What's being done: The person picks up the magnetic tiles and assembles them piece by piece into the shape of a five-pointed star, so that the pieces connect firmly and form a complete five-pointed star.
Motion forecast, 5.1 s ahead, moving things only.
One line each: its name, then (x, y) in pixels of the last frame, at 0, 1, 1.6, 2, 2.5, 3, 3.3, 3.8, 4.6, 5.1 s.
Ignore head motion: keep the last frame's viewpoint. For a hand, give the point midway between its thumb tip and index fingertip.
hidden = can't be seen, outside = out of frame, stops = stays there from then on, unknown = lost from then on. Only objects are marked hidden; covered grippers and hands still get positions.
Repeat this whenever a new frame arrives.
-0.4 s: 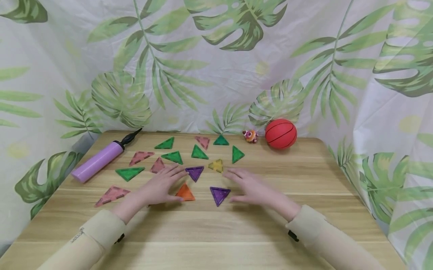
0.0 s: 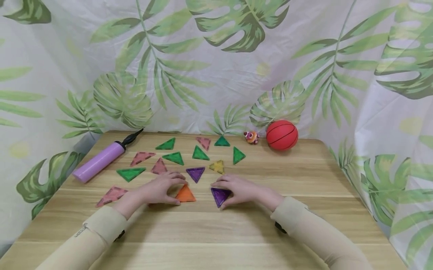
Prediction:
orange triangle tile: (185, 195) (204, 197) (219, 193) (225, 192) stops
purple triangle tile: (220, 196) (234, 192) stops
purple triangle tile: (196, 173) (196, 173) (196, 173) (196, 173) (199, 172) (197, 173) (196, 173) (204, 183) (212, 189) (213, 189)
left hand: (177, 191) (196, 195) (210, 190) (216, 189) (200, 174) (189, 171) (189, 174) (195, 180) (203, 185) (205, 185)
right hand: (208, 195) (221, 192) stops

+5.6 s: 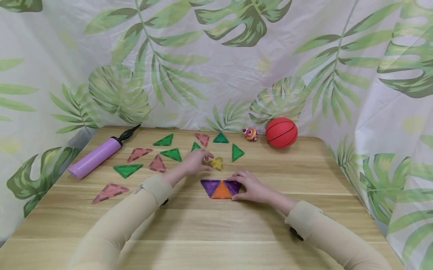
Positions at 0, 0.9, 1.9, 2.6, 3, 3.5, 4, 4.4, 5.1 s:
yellow triangle tile: (216, 164) (217, 163) (223, 171) (225, 172) (224, 172) (229, 172) stops
left hand: (206, 163) (212, 160) (215, 162) (218, 163) (217, 163) (221, 162) (222, 166) (221, 162) (207, 143)
right hand: (221, 188) (228, 187) (234, 186) (229, 184) stops

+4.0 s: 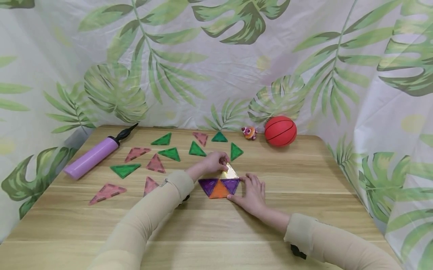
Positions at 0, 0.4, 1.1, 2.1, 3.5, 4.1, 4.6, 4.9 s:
orange triangle tile: (219, 191) (219, 191) (220, 191) (221, 192) (224, 193) (224, 194) (232, 195) (242, 196)
purple triangle tile: (231, 185) (231, 185) (232, 186) (232, 186) (235, 187) (235, 187) (243, 188) (252, 189)
purple triangle tile: (208, 186) (208, 185) (209, 186) (210, 186) (213, 188) (213, 188) (221, 191) (230, 191)
yellow triangle tile: (229, 173) (229, 173) (230, 174) (230, 174) (231, 176) (231, 176) (238, 177) (246, 178)
teal triangle tile: (219, 137) (219, 137) (219, 137) (220, 152) (212, 167) (213, 176) (220, 177) (228, 179)
left hand: (221, 165) (220, 162) (205, 143) (209, 154) (206, 162) (207, 171) (188, 163) (169, 171)
right hand: (226, 186) (225, 184) (225, 185) (225, 186) (224, 185) (224, 185) (232, 186) (241, 188)

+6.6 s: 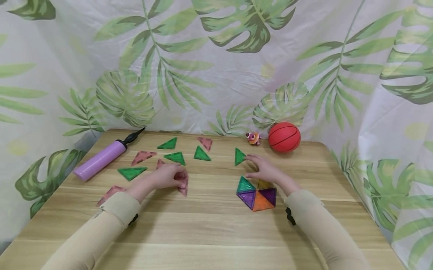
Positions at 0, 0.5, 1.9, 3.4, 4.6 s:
pink triangle tile: (183, 185) (191, 186) (196, 179) (211, 181) (212, 190)
green triangle tile: (239, 156) (237, 158) (229, 172) (222, 181) (223, 190)
left hand: (179, 181) (188, 182) (186, 177) (204, 179) (193, 155)
right hand: (237, 166) (230, 163) (219, 169) (213, 177) (213, 185)

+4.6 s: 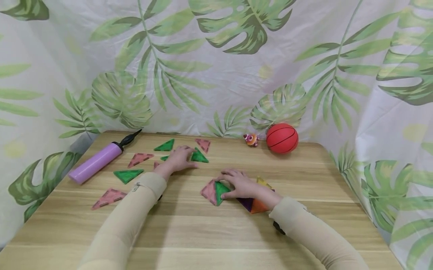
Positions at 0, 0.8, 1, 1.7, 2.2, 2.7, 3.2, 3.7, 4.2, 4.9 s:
green triangle tile: (199, 157) (198, 159) (198, 158) (199, 159) (199, 160) (199, 163) (201, 163) (207, 162) (215, 163) (222, 162)
pink triangle tile: (204, 144) (204, 144) (204, 144) (206, 147) (216, 155) (222, 162) (222, 162) (224, 163) (224, 163) (231, 162)
left hand: (190, 157) (186, 158) (186, 158) (188, 158) (188, 159) (189, 160) (195, 160) (201, 160) (209, 161) (184, 155)
right hand: (211, 187) (208, 162) (204, 158) (202, 157) (211, 164) (216, 171) (215, 162) (216, 164) (216, 163) (223, 162)

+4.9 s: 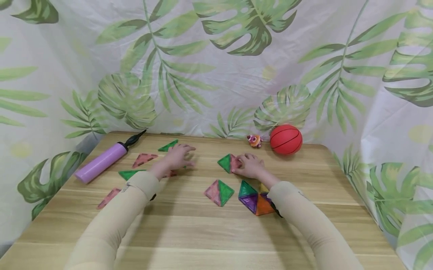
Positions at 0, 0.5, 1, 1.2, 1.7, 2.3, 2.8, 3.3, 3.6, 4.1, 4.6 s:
green triangle tile: (175, 160) (178, 160) (184, 162) (188, 163) (197, 166) (202, 168) (202, 168) (203, 168) stops
pink triangle tile: (169, 173) (169, 173) (169, 173) (169, 173) (169, 173) (169, 173) (169, 173) (167, 175) (168, 176) (178, 177) (181, 176)
left hand: (188, 156) (172, 158) (178, 160) (181, 161) (191, 163) (196, 165) (184, 159) (161, 166) (162, 170) (171, 170) (177, 169)
right hand: (227, 163) (228, 161) (227, 158) (227, 158) (218, 170) (220, 180) (203, 173) (201, 173) (204, 173) (205, 176) (205, 177)

